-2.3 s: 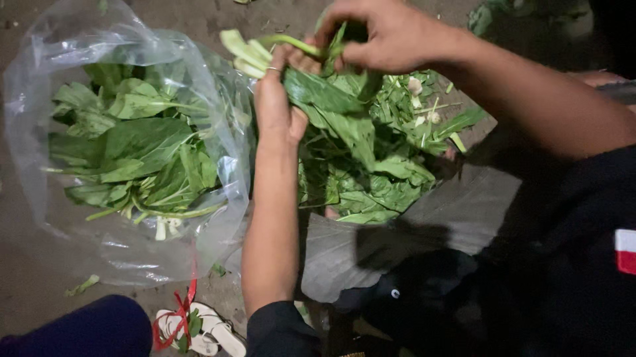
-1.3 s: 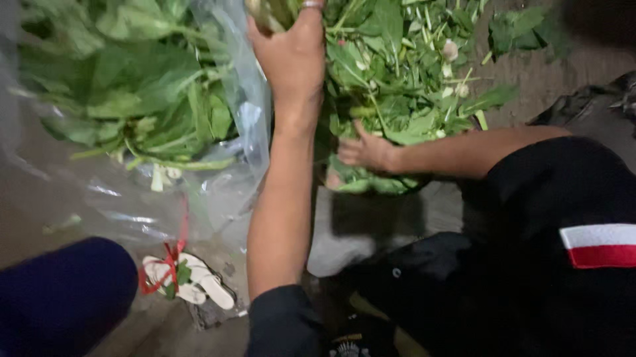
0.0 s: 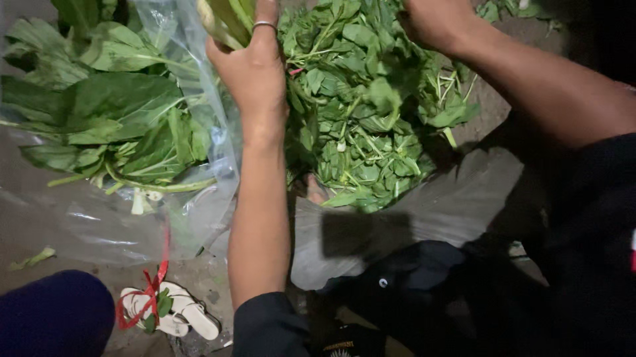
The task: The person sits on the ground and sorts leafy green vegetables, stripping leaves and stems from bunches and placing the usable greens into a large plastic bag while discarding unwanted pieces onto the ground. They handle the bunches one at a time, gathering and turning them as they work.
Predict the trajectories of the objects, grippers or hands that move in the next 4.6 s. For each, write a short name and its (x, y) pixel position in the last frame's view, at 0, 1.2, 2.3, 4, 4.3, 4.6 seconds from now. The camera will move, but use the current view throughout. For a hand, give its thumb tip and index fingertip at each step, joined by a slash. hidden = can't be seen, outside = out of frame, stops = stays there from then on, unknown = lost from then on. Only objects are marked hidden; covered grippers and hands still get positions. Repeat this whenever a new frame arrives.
bunch of leafy greens with pale stalks: (233, 23) (223, 27) (248, 18) (255, 14) (233, 11) (230, 14)
left hand: outside/(251, 6) (249, 9)/(244, 8) outside/(269, 6) outside outside/(268, 14) outside/(259, 5)

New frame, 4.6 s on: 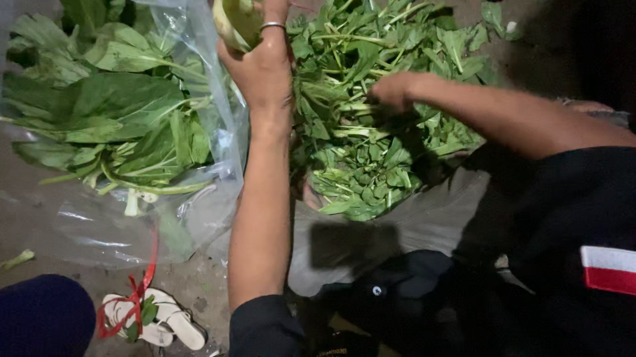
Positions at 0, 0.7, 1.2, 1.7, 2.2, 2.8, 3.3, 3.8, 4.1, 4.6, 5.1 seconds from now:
bunch of leafy greens with pale stalks: (238, 24) (274, 15) (243, 26) (251, 24) (241, 21) (244, 24) (244, 28) (246, 25) stops
left hand: outside/(267, 17) (311, 10)/outside (281, 8)/(271, 21) (290, 9)/(281, 23) (281, 5)/(269, 21) (282, 10)/(274, 24) (283, 14)/(274, 27) (286, 11)/(276, 23) stops
right hand: (387, 109)/(376, 104) (342, 29)/(329, 17) (394, 107)/(383, 97) (385, 105)/(363, 96) (369, 94)/(351, 93) (393, 83)/(367, 54) (396, 62)/(370, 32) (386, 65)/(366, 30) (385, 63)/(365, 29) (381, 66)/(364, 33) (374, 71)/(362, 41)

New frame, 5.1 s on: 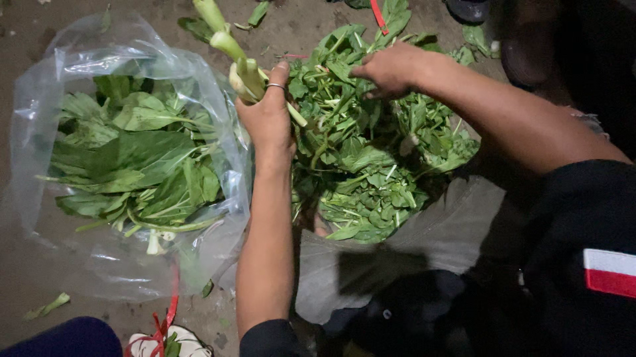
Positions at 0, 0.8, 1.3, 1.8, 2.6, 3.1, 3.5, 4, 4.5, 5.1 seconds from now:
bunch of leafy greens with pale stalks: (248, 80) (267, 87) (294, 74) (334, 78) (166, 26) (175, 184) stops
left hand: (280, 65)/(273, 76) (275, 54)/(272, 78) (290, 73)/(308, 67) (357, 77)/(349, 72) (343, 132)/(323, 111) (350, 149)/(329, 125) (355, 163)/(345, 121) (365, 146)/(359, 108) stops
right hand: (367, 104)/(353, 78) (342, 51)/(321, 76) (307, 97)/(310, 65) (340, 99)/(328, 80) (164, 101)/(109, 59) (221, 153)/(146, 131) (404, 63)/(394, 10) (411, 59)/(402, 3) (405, 64)/(393, 8) (400, 63)/(386, 10)

